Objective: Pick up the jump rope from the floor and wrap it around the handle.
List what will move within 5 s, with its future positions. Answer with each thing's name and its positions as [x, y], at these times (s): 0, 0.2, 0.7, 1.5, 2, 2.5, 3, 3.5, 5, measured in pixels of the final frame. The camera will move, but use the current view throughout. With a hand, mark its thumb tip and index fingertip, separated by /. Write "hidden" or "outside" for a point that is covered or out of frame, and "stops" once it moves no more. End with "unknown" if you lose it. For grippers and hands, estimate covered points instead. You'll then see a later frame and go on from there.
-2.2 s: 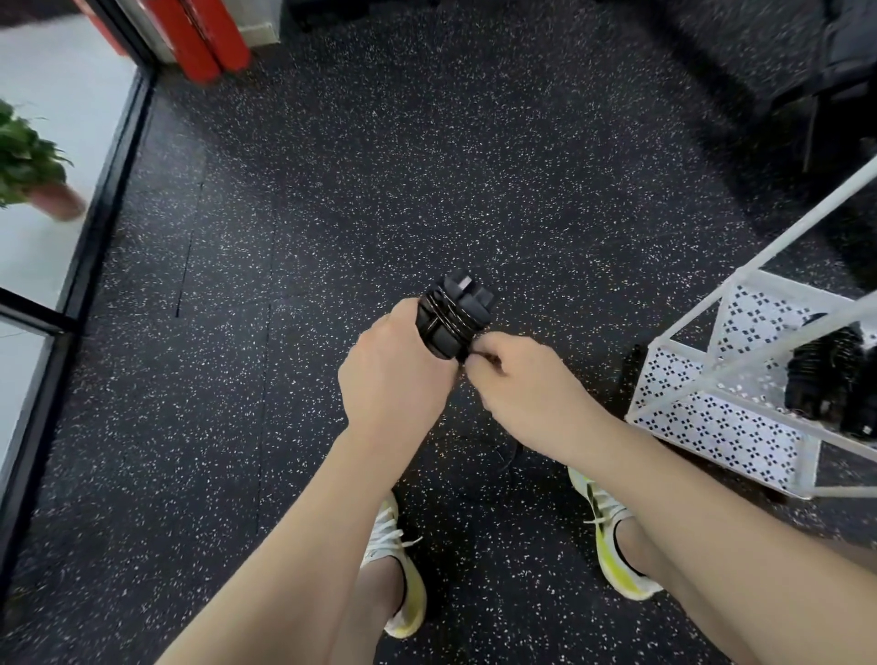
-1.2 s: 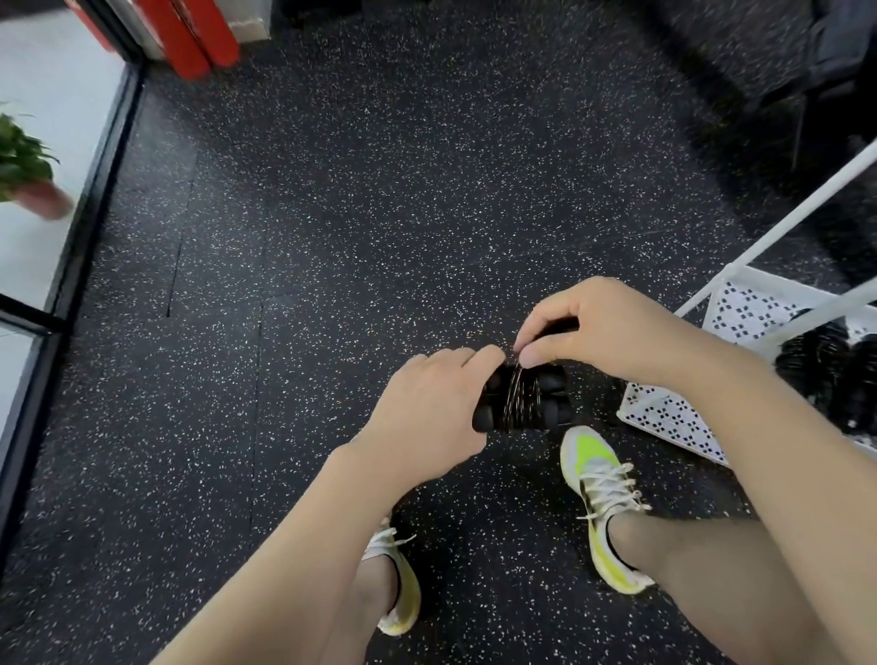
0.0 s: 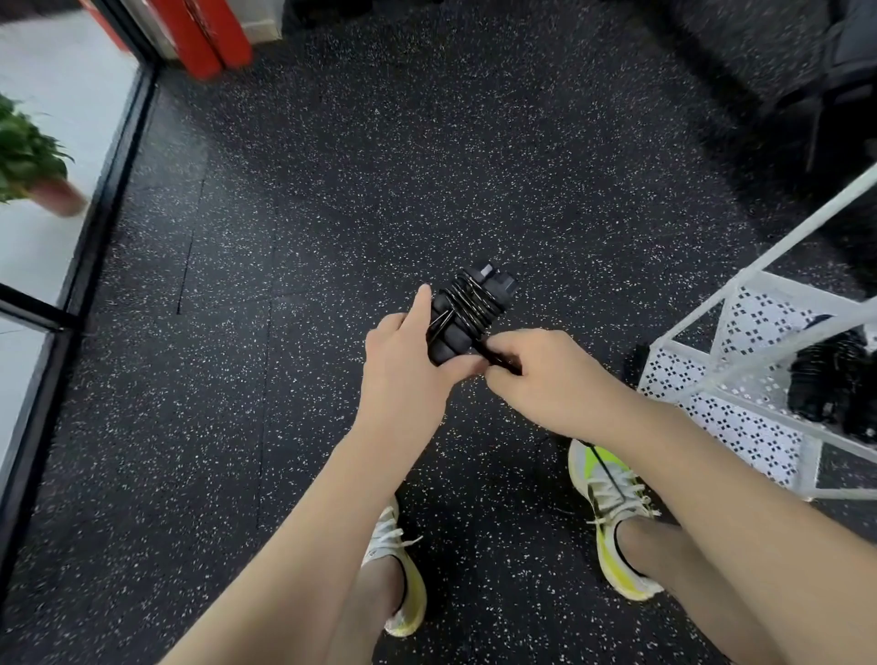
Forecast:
black jump rope: [467, 314] [473, 313] [461, 343] [536, 341] [484, 278] [453, 307] [512, 372] [531, 381] [514, 384]
left hand: [481, 356]/[423, 282] [463, 365]/[421, 287] [447, 387]/[443, 319] [498, 400]/[510, 311] [484, 338]/[444, 268] [453, 353]/[433, 292] [475, 415]/[488, 340] [480, 428]/[503, 343] [484, 429]/[491, 349]
right hand: [491, 368]/[497, 387] [493, 355]/[514, 378] [486, 344]/[473, 342] [550, 322]/[534, 327] [501, 318]/[486, 337] [492, 339]/[459, 324] [512, 336]/[515, 328] [524, 328]/[510, 341] [502, 353]/[501, 338]

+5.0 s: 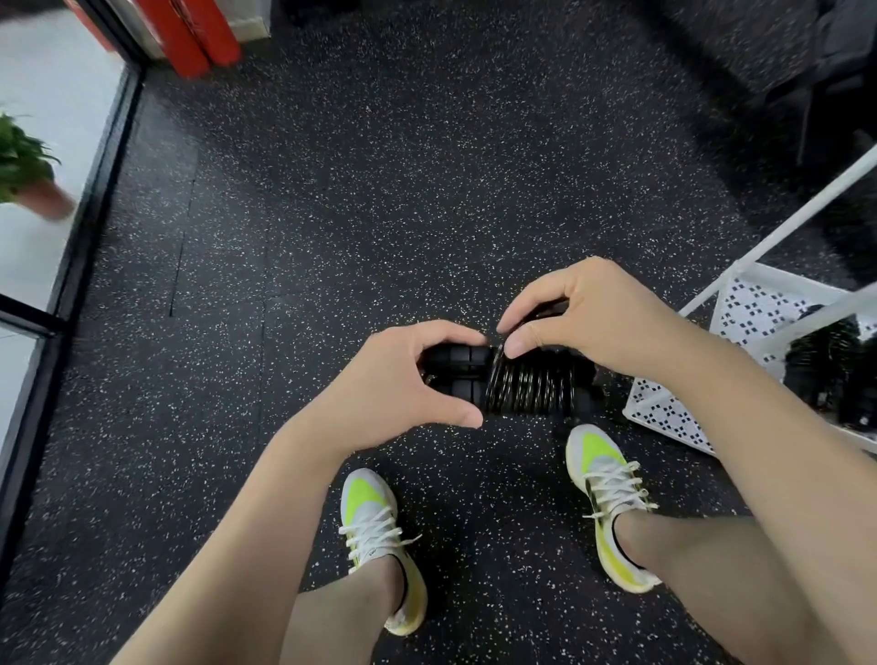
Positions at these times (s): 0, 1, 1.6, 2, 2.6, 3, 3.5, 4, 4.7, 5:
black jump rope: [510, 380] [467, 273] [468, 270] [433, 277] [466, 281] [464, 275] [470, 277] [469, 288] [474, 289] [468, 293]
left hand: [481, 425]/[486, 344] [462, 324]/[421, 253] [470, 333]/[446, 267] [425, 326]/[401, 267] [454, 338]/[435, 277] [455, 329]/[436, 269] [465, 336]/[449, 277] [476, 341]/[452, 298] [483, 345]/[452, 307] [477, 345]/[448, 306]
right hand: [498, 349]/[497, 334] [452, 351]/[451, 357] [459, 300]/[480, 340] [430, 373]/[422, 352] [471, 304]/[475, 297] [465, 310]/[470, 287] [466, 299]/[478, 305] [474, 318]/[486, 316] [487, 305]/[507, 306] [470, 322]/[479, 314]

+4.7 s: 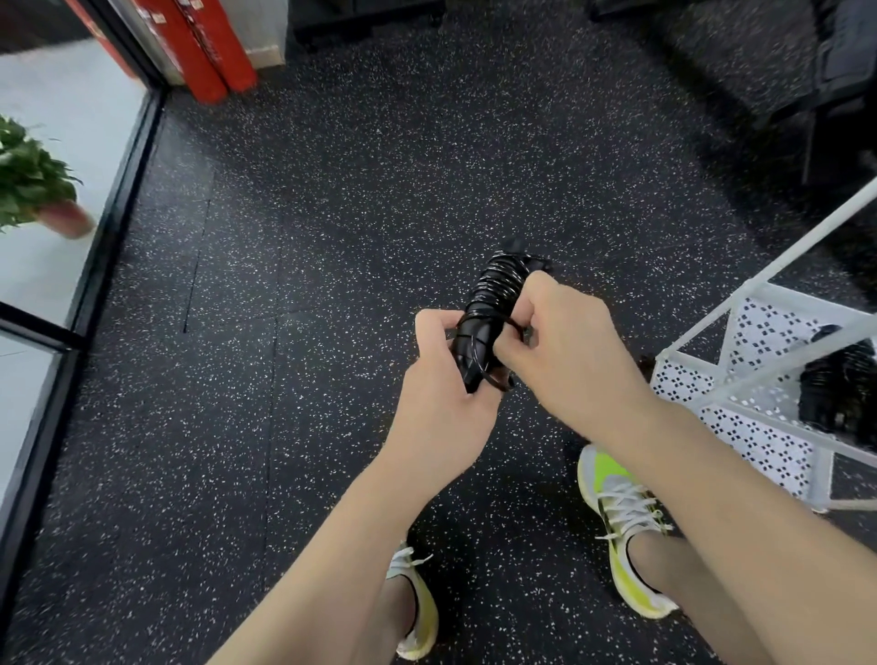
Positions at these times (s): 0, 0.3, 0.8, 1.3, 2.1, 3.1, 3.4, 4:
black jump rope: [492, 313] [486, 316] [492, 320] [497, 325] [490, 317] [505, 317] [500, 310] [509, 332]
left hand: [501, 367]/[470, 331] [495, 368]/[466, 330] [490, 375]/[470, 332] [477, 334]/[477, 334] [477, 334]/[464, 323] [478, 340]/[477, 327] [462, 330]/[465, 321] [478, 345]/[475, 333]
right hand: [505, 328]/[524, 329] [489, 345]/[498, 338] [499, 329]/[514, 328] [505, 335]/[523, 328] [513, 345]/[494, 344] [511, 336]/[522, 337] [525, 307]/[535, 305] [543, 271]/[542, 274]

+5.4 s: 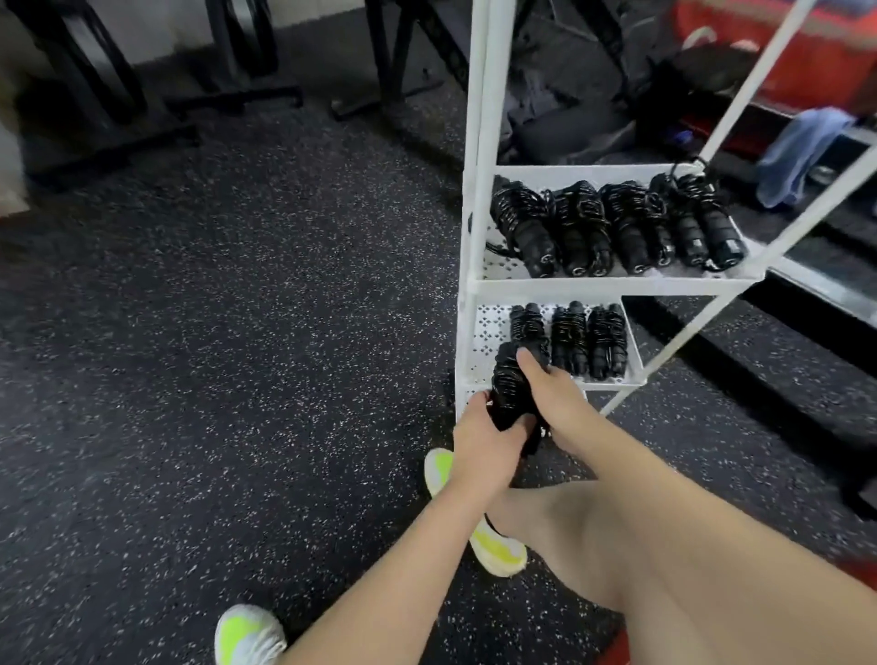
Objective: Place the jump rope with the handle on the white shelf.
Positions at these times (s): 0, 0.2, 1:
black jump rope: [515, 389] [525, 355] [496, 334]
left hand: [528, 415]/[505, 396] [537, 385]/[514, 364] [495, 343]/[480, 332]
right hand: [517, 344]/[513, 375] [538, 326]/[530, 346] [522, 353]/[515, 365]

